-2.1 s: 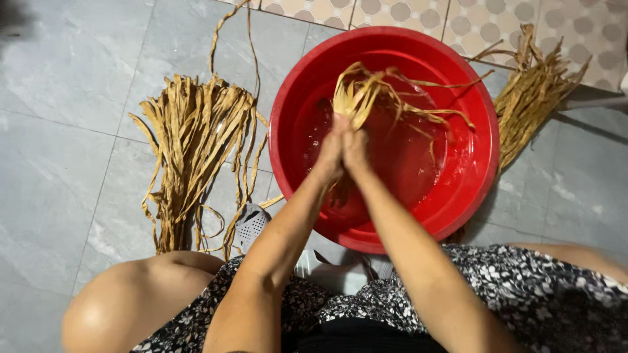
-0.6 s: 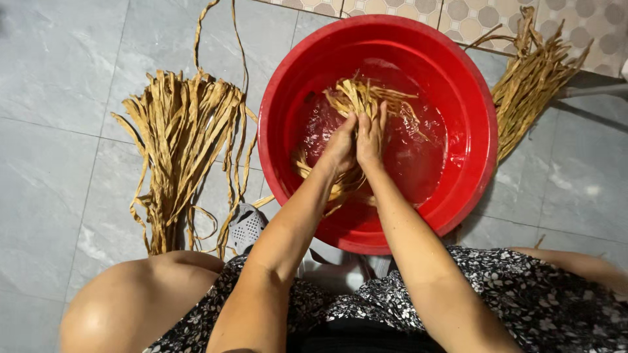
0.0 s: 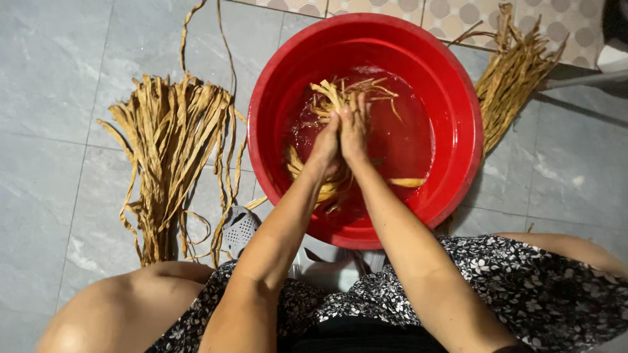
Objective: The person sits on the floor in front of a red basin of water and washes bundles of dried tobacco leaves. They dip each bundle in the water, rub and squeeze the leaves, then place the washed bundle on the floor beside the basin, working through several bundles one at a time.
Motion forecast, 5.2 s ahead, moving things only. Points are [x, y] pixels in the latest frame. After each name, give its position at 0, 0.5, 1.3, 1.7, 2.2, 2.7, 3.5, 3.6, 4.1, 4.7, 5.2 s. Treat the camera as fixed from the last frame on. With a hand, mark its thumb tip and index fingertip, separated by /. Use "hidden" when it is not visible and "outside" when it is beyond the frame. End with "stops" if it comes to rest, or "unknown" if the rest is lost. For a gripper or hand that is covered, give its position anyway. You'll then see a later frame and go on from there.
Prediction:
bundle of wet tobacco leaves: [339, 132] [334, 129] [334, 141] [332, 138] [353, 128] [350, 133] [367, 136] [359, 141] [341, 162] [337, 169] [338, 168]
left hand: [334, 108]/[353, 113] [337, 111]/[358, 119] [315, 104]/[341, 115] [329, 108]/[348, 111] [345, 91]/[362, 91] [343, 85]/[359, 92] [371, 96]/[375, 103] [353, 93]/[363, 98] [338, 118]/[356, 125] [334, 120]/[356, 123] [357, 124]/[360, 132]
right hand: [333, 113]/[335, 103] [341, 103]/[346, 86] [331, 120]/[329, 126] [333, 112]/[341, 96] [347, 101]/[343, 94] [350, 95]/[344, 93] [377, 92]/[371, 99] [353, 96]/[355, 105] [344, 111]/[352, 97] [334, 123]/[337, 110] [365, 104]/[358, 109]

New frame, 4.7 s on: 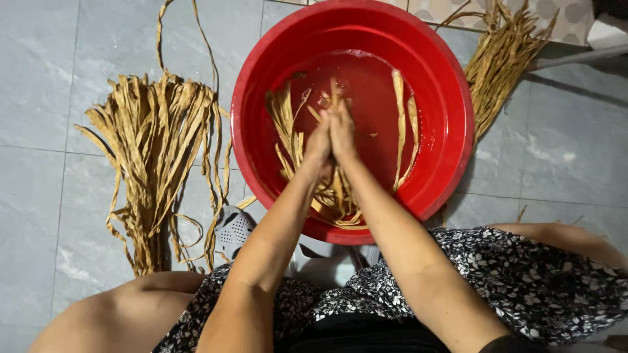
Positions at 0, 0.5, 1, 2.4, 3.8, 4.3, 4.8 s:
bundle of wet tobacco leaves: [329, 162] [330, 160] [333, 101] [330, 99] [314, 82] [321, 78] [322, 89]
left hand: [323, 112]/[346, 114] [347, 114]/[350, 122] [296, 65]/[270, 61] [354, 99]/[354, 106] [280, 88]/[313, 89] [293, 96]/[320, 96] [327, 85]/[331, 80]
right hand: [323, 114]/[325, 100] [353, 94]/[347, 98] [339, 116]/[339, 132] [367, 91]/[343, 97] [306, 113]/[306, 111] [320, 103]/[312, 99] [345, 100]/[334, 98]

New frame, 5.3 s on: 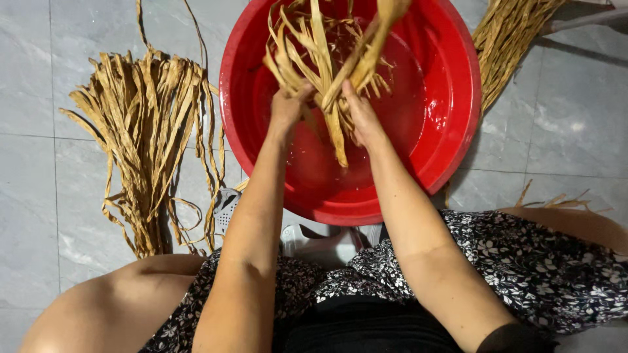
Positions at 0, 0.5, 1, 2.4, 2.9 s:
bundle of wet tobacco leaves: [326, 71] [331, 96] [350, 93] [347, 71] [343, 86]
left hand: [309, 84]/[310, 82] [323, 129]/[315, 118] [297, 102]/[268, 103] [301, 84]/[286, 80] [297, 104]/[293, 99]
right hand: [346, 87]/[344, 90] [348, 116]/[353, 105] [372, 115]/[385, 114] [369, 90]/[375, 98] [365, 85]/[379, 78]

